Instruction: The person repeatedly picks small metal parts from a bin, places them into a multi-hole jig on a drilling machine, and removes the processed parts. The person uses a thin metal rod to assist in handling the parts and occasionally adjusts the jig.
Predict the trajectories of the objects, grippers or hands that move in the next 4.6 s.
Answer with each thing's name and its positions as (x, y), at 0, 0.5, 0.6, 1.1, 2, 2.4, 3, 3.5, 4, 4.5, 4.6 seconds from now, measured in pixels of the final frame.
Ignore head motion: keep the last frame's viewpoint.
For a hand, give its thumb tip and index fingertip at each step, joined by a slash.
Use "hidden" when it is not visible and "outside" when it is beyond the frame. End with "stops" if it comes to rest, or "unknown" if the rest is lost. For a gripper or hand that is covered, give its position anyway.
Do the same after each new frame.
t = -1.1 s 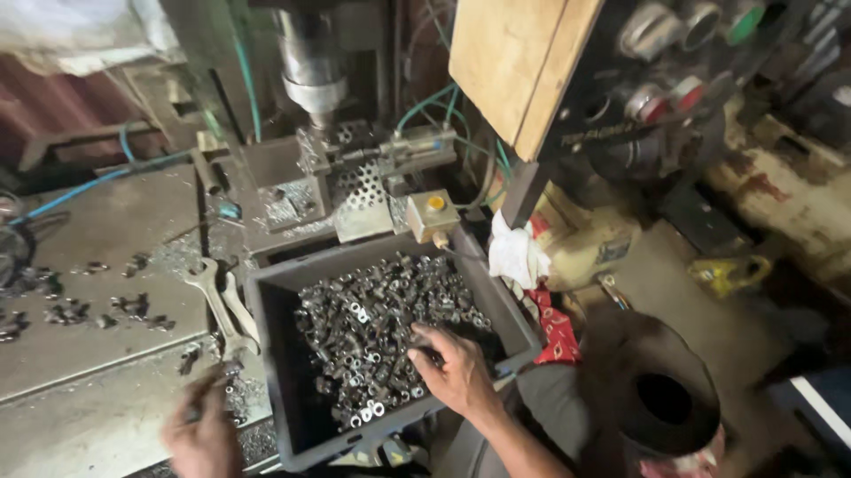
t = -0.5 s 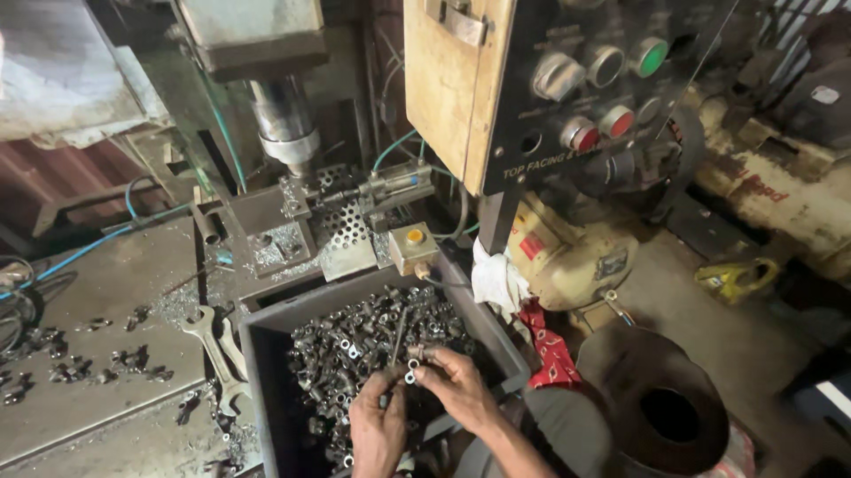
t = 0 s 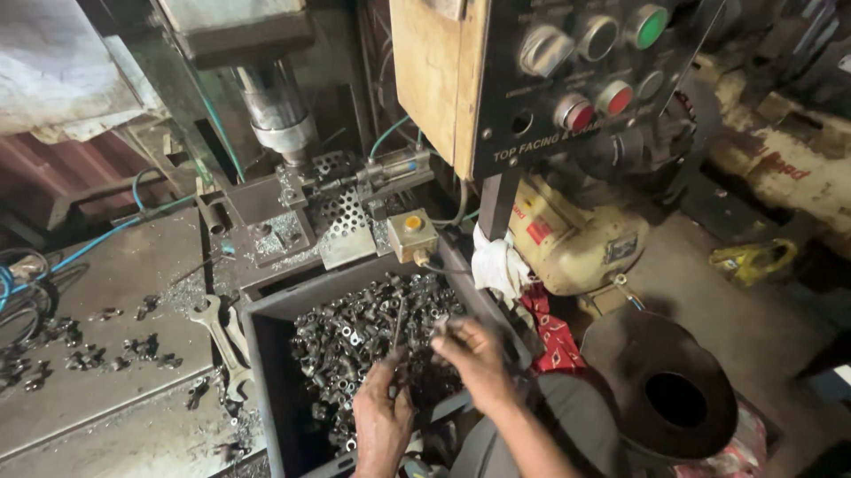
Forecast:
thin metal rod with handle: (398, 337) (397, 332) (359, 318) (304, 196) (306, 190) (307, 191) (296, 319) (298, 313) stops
small metal rocker part: (443, 327) (490, 301) (485, 301) (479, 308) (477, 309) (477, 308) (479, 301) (341, 224) (340, 192) (311, 188) (311, 188)
left hand: (398, 391)/(398, 349) (387, 355)/(384, 336) (358, 324)/(356, 310) (278, 207)/(280, 209) (287, 204)/(284, 206) (295, 205)/(289, 203) (294, 324)/(291, 316) stops
right hand: (438, 343)/(438, 328) (489, 316)/(491, 299) (489, 317)/(492, 302) (484, 321)/(486, 312) (486, 324)/(487, 315) (487, 322)/(488, 315) (493, 311)/(492, 303) (364, 226)/(362, 219) (354, 187)/(357, 185) (399, 236)/(405, 210) (411, 236)/(418, 210)

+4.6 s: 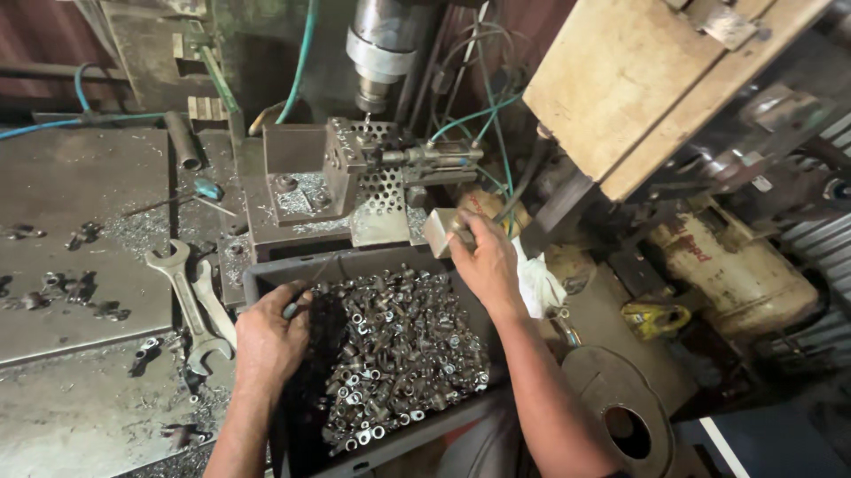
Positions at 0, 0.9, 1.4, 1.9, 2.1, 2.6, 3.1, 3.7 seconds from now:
thin metal rod with handle: (310, 285) (295, 288) (99, 332) (118, 339) (116, 342) (264, 373) (374, 358) (381, 346)
small metal rocker part: hidden hidden hidden hidden hidden hidden (416, 373) (466, 316)
left hand: (307, 300)/(301, 286) (286, 307)/(285, 285) (140, 363)/(130, 344) (168, 365)/(150, 356) (163, 367)/(145, 361) (289, 374)/(281, 367) (376, 371)/(381, 375) (394, 373)/(386, 370)
right hand: (449, 236)/(460, 211) (398, 389)/(400, 368) (411, 389)/(414, 371) (413, 386)/(417, 357) (404, 387)/(409, 379) (401, 397)/(408, 357) (414, 384)/(416, 357) (456, 326)/(458, 311)

